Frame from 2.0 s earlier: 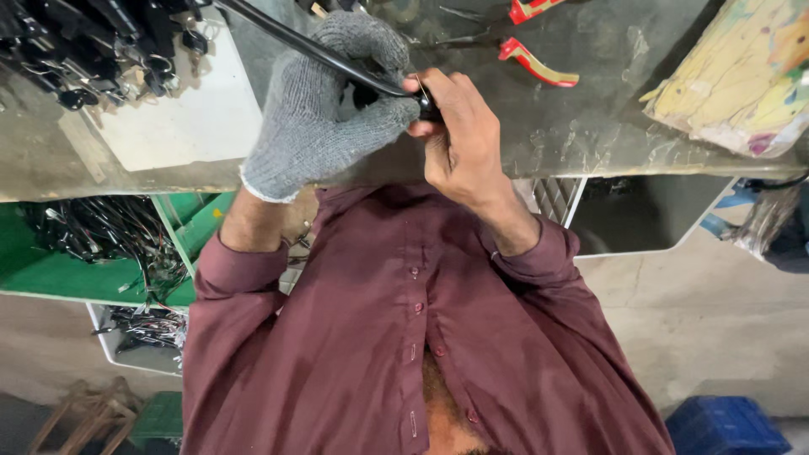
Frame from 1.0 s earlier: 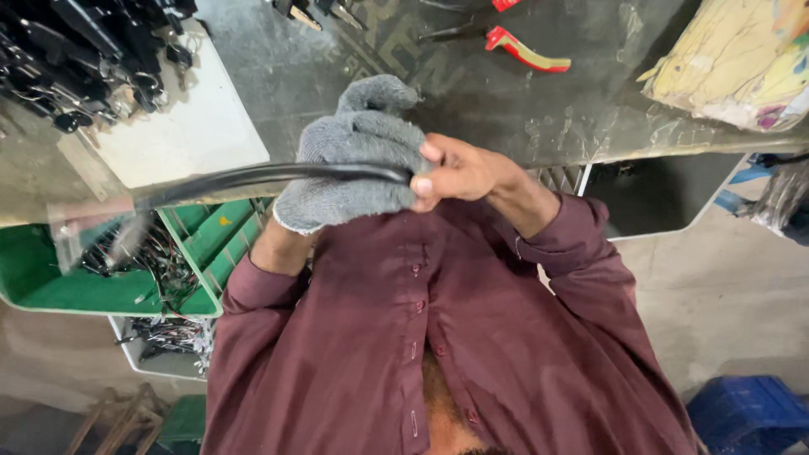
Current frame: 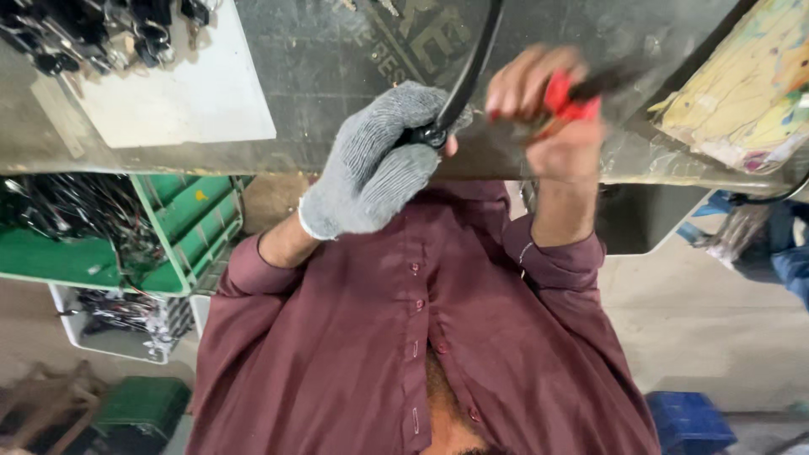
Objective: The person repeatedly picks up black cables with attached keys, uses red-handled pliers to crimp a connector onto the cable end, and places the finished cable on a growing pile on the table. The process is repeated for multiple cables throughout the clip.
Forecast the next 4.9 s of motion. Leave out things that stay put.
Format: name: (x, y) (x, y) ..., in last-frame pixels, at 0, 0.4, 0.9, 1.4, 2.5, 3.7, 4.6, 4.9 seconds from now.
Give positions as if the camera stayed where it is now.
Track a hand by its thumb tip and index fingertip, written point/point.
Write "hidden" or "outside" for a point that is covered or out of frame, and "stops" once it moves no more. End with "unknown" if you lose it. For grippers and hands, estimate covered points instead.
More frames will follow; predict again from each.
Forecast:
red-handled pliers: (569, 96) (462, 124) (461, 110) (460, 109) (445, 104) hidden (510, 29) (510, 29)
black cable with key switch: (463, 88) (447, 90) (441, 77) (443, 66) (461, 79) hidden hidden hidden
black cable with key switch: hidden hidden hidden hidden hidden outside (418, 81) (433, 92)
left hand: (424, 149)/(436, 106) (407, 163)/(414, 133) (432, 138)/(414, 69) (397, 125)/(400, 65) (426, 128)/(426, 60) outside (385, 56)/(393, 21) (446, 159)/(449, 109)
right hand: (496, 97)/(507, 79) (450, 124)/(458, 96) (446, 114)/(464, 89) (446, 105)/(468, 94) (418, 126)/(439, 85) outside (412, 118)/(428, 120) (501, 146)/(508, 101)

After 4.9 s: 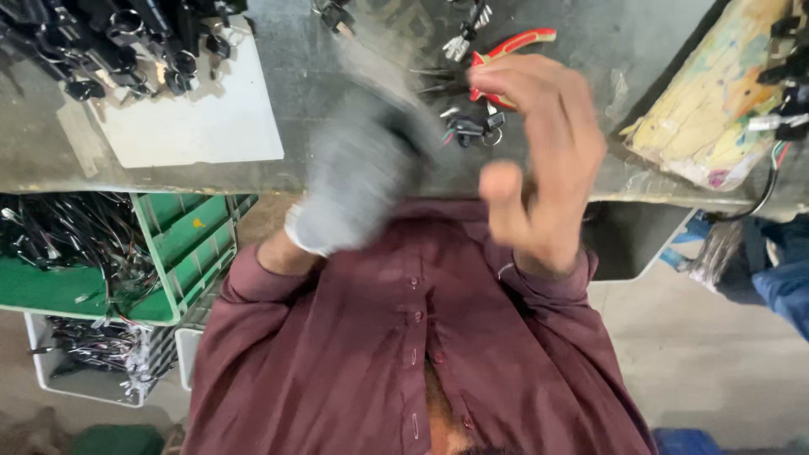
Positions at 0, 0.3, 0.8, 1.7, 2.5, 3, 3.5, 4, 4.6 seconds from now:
red-handled pliers: (483, 76) (483, 76) (483, 76) (483, 76) (483, 76) (483, 76) (485, 96) (452, 147) (439, 147)
black cable with key switch: (407, 124) (545, 219) (392, 78) (340, 109) (370, 95) (428, 92) (433, 118) (433, 123) (419, 122)
left hand: (419, 183)/(422, 139) (511, 247)/(522, 222) (397, 115)/(405, 89) (418, 138)/(399, 93) (420, 173)/(435, 137) (418, 137)/(419, 99) (396, 164)/(410, 134) (403, 169)/(392, 118) (420, 185)/(388, 107)
right hand: (467, 170)/(476, 134) (795, 209)/(654, 236) (641, 49)/(621, 3) (429, 147)/(430, 103) (433, 163)/(406, 138) (450, 129)/(447, 95) (463, 118)/(492, 81) (430, 136)/(446, 119) (413, 160)/(435, 133)

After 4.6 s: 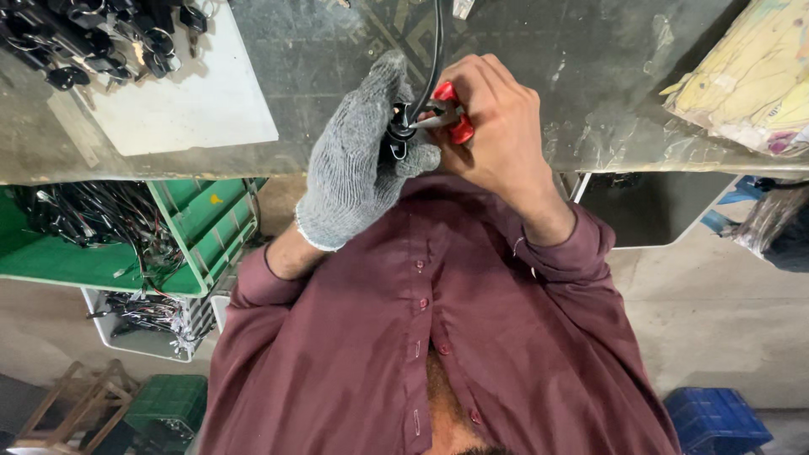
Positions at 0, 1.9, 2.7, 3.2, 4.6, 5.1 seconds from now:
red-handled pliers: (453, 112) (523, 33) stops
black cable with key switch: hidden hidden (465, 71) (446, 17) (362, 78) (411, 51)
left hand: (434, 156)/(393, 68) (377, 47)/outside (437, 56)/(447, 32) (451, 72)/(469, 37) (435, 100)/(425, 62) (445, 101)/(417, 40)

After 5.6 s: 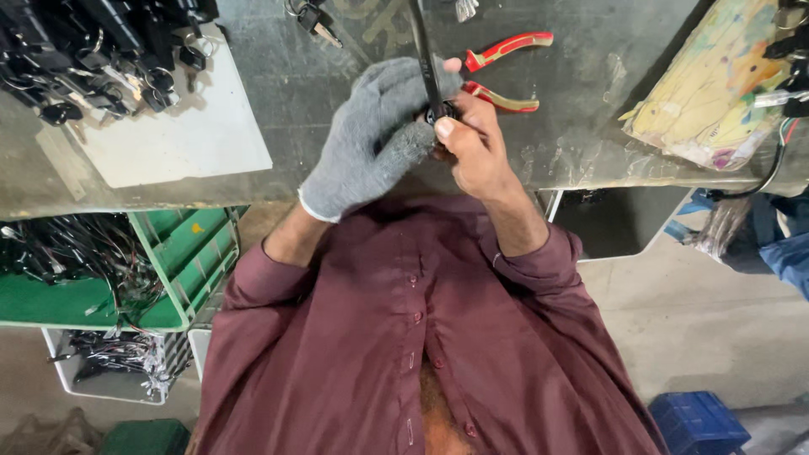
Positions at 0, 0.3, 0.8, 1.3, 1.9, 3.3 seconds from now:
red-handled pliers: (479, 73) (479, 73) (479, 73) (483, 76) (454, 136) (424, 150)
black cable with key switch: (430, 78) (397, 116) (435, 63) (446, 93) (445, 109) (446, 175)
left hand: (431, 136)/(438, 80) (426, 189)/(440, 157) (441, 125)/(445, 79) (418, 158)/(422, 117) (400, 166)/(400, 116) (409, 219)/(428, 138)
right hand: (444, 121)/(425, 117) (441, 175)/(412, 146) (463, 121)/(458, 81) (457, 104)/(495, 54) (412, 122)/(449, 108) (395, 150)/(415, 128)

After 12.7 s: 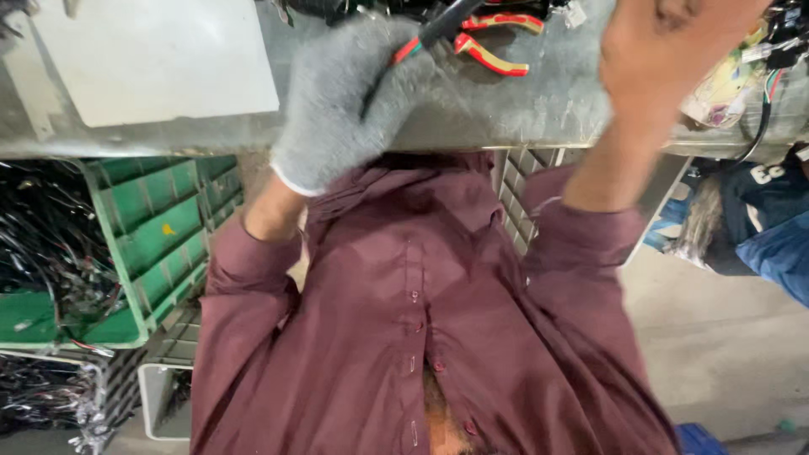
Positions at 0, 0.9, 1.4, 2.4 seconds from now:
black cable with key switch: (423, 38) (369, 154) (390, 123) (403, 98)
left hand: (408, 83)/(400, 57) (376, 123)/(380, 102) (382, 148)/(403, 142) (407, 123)/(414, 92)
right hand: outside (385, 189)/(379, 179) (388, 169)/(400, 175) (429, 138)/(415, 120)

